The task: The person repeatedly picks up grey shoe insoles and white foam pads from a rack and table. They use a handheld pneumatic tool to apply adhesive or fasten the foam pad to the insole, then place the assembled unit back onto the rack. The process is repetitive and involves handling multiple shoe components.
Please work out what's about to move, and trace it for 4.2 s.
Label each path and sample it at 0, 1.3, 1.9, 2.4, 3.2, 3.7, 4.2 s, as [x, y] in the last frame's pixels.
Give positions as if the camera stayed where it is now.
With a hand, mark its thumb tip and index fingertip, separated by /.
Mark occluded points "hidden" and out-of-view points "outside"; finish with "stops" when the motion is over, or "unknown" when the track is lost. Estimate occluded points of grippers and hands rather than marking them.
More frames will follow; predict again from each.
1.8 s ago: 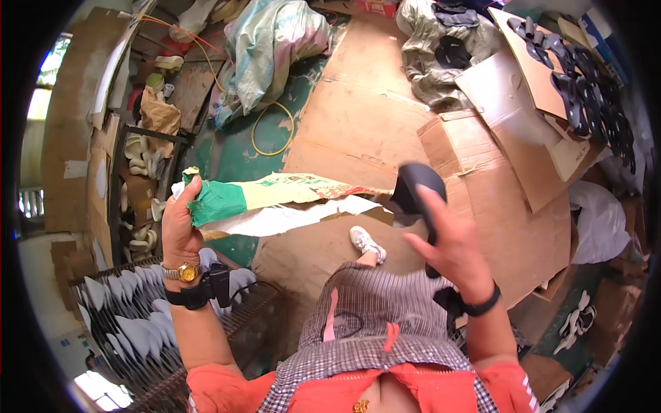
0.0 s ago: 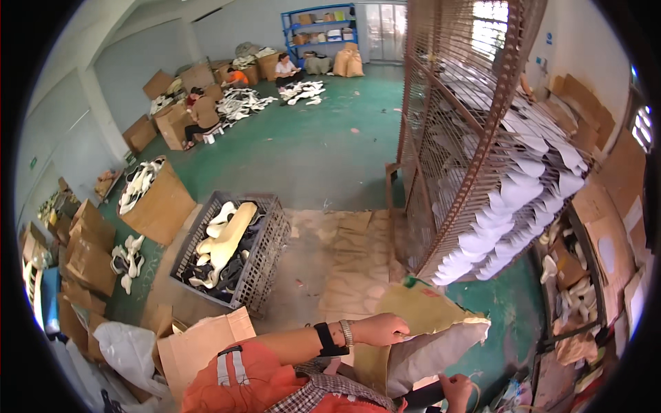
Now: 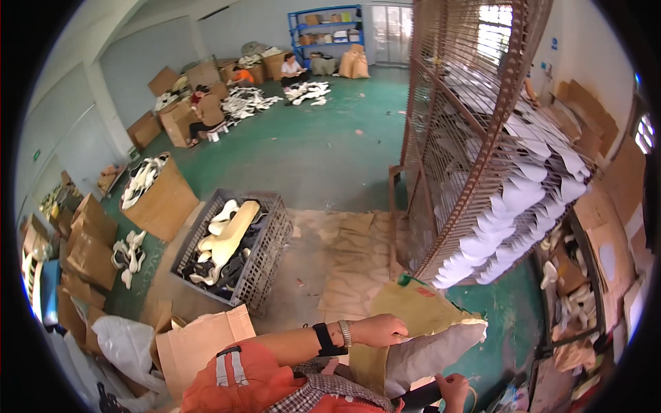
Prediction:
woven sack with green and yellow print: [423, 336] [414, 370] outside hidden hidden hidden hidden
grey pear-shaped piece with black back: [421, 395] outside hidden hidden [342, 328] [317, 324] [310, 348]
left hand: [400, 341]/[400, 338] [367, 321]/[369, 317] [391, 407]/[392, 404] [365, 366]/[372, 360] [328, 306]/[341, 294] [331, 332]/[340, 307] [293, 313]/[303, 302]
right hand: [440, 377]/[448, 382] [487, 390]/[487, 394] outside outside [371, 346]/[381, 326] [316, 350]/[334, 320] [321, 345]/[324, 336]

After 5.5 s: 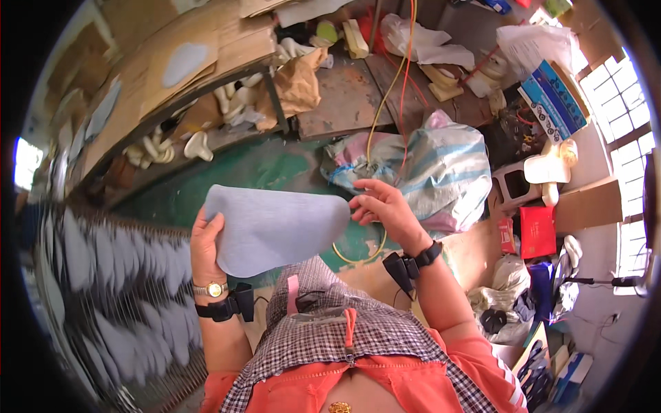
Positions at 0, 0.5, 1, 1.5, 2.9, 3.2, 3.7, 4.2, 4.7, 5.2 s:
grey pear-shaped piece with black back: [277, 227] [249, 28] outside outside [159, 98] [170, 62] [187, 63] stops
metal spray gun with hoses: hidden outside outside outside [226, 37] [226, 37] [226, 37] [225, 35] [167, 30] [169, 17]
left hand: [222, 216]/[223, 196] [248, 13]/[245, 8] outside outside [155, 88]/[154, 90] [147, 50]/[147, 51] [184, 80]/[176, 77] [184, 81]/[176, 81] [146, 152]/[146, 153] [162, 200]/[165, 202]
right hand: [363, 199]/[356, 185] [412, 38]/[406, 36] outside outside [219, 61]/[219, 61] [186, 55]/[181, 68] [222, 48]/[222, 43] [245, 42]/[234, 35] [182, 40]/[183, 32] [177, 29]/[195, 22]

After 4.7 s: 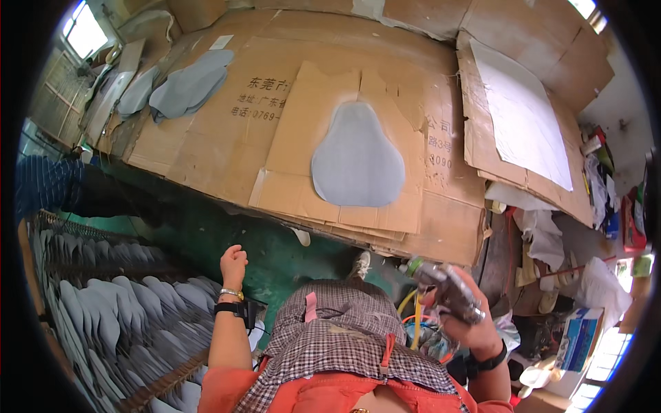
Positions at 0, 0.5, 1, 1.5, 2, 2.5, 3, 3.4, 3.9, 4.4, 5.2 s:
metal spray gun with hoses: [446, 287] [485, 319] [488, 341] [492, 327] [495, 310] [503, 299] [534, 265] [536, 261] [530, 274] [506, 224] [269, 322]
left hand: [244, 253]/[241, 247] [242, 300]/[244, 299] [252, 273]/[254, 271] [248, 269]/[249, 267] [266, 245]/[266, 240] [307, 198]/[306, 194] [318, 195]/[315, 194] [320, 191]/[314, 190] [318, 190]/[316, 190] [332, 168]/[325, 153] unknown
right hand: [447, 319]/[448, 270] [467, 337]/[480, 296] [475, 351]/[488, 311] [474, 338]/[491, 302] [476, 323]/[489, 292] [491, 318]/[497, 278] [519, 294]/[521, 262] [524, 287]/[525, 256] [524, 295]/[522, 266] [493, 237]/[487, 227] [289, 311]/[284, 304]

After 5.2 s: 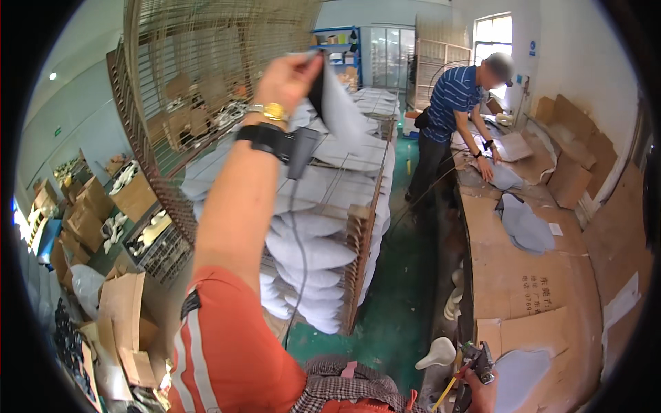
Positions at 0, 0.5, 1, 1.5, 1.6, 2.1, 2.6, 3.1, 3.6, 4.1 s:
grey pear-shaped piece with black back: [336, 103] [228, 164] stops
metal spray gun with hoses: [478, 361] [456, 350] outside hidden hidden outside hidden hidden hidden hidden
left hand: [301, 55]/[302, 53] [189, 202]/[190, 205] [364, 339]/[365, 339] [433, 345]/[434, 344] [433, 343]/[433, 342] [452, 348]/[453, 346] [459, 357]/[460, 356] [489, 361]/[491, 358] [492, 363]/[494, 359] [494, 366]/[494, 362]
right hand: [469, 371]/[467, 367] [448, 358]/[447, 353] outside unknown

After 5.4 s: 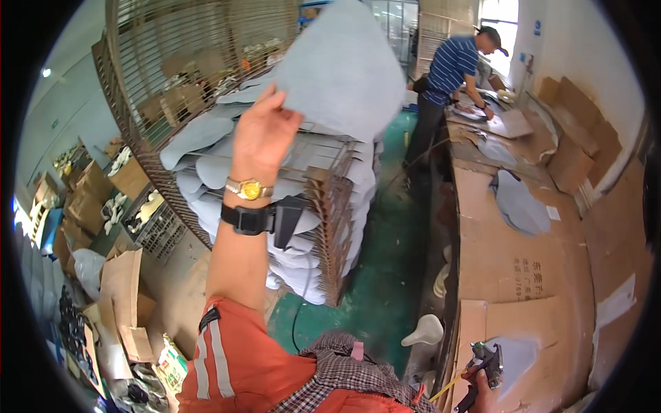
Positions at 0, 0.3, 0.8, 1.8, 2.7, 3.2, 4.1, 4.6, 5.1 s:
grey pear-shaped piece with black back: [341, 70] [254, 136] [279, 63] hidden hidden hidden hidden hidden hidden
metal spray gun with hoses: [489, 362] [476, 355] [477, 373] outside outside outside outside outside hidden
left hand: [285, 95]/[289, 83] [232, 152]/[231, 150] [240, 28]/[244, 28] [412, 315]/[416, 310] [421, 330]/[427, 325] [427, 336]/[431, 331] [472, 345]/[478, 338] stops
right hand: [479, 372]/[484, 357] [468, 362]/[476, 343] [469, 378]/[474, 367] outside outside outside outside outside outside

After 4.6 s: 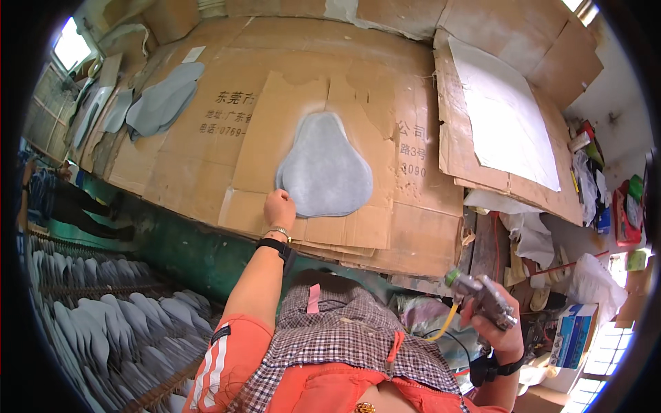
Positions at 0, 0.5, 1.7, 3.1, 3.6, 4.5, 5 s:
grey pear-shaped piece with black back: [325, 168] [324, 169] [108, 278] hidden hidden hidden hidden
grey pear-shaped piece with black back: hidden hidden [289, 208] [273, 244] [273, 244] [291, 232] [221, 260]
metal spray gun with hoses: [482, 296] [499, 286] [313, 222] [316, 181] [337, 197] [398, 198] [422, 199]
left hand: [288, 200]/[285, 199] [290, 199]/[282, 192] [76, 237]/[76, 230] unknown
right hand: [476, 318]/[480, 278] [488, 311]/[491, 274] [317, 239]/[313, 233] [310, 192]/[309, 179] [333, 211]/[331, 190] [434, 201]/[443, 188] [419, 209]/[428, 189]

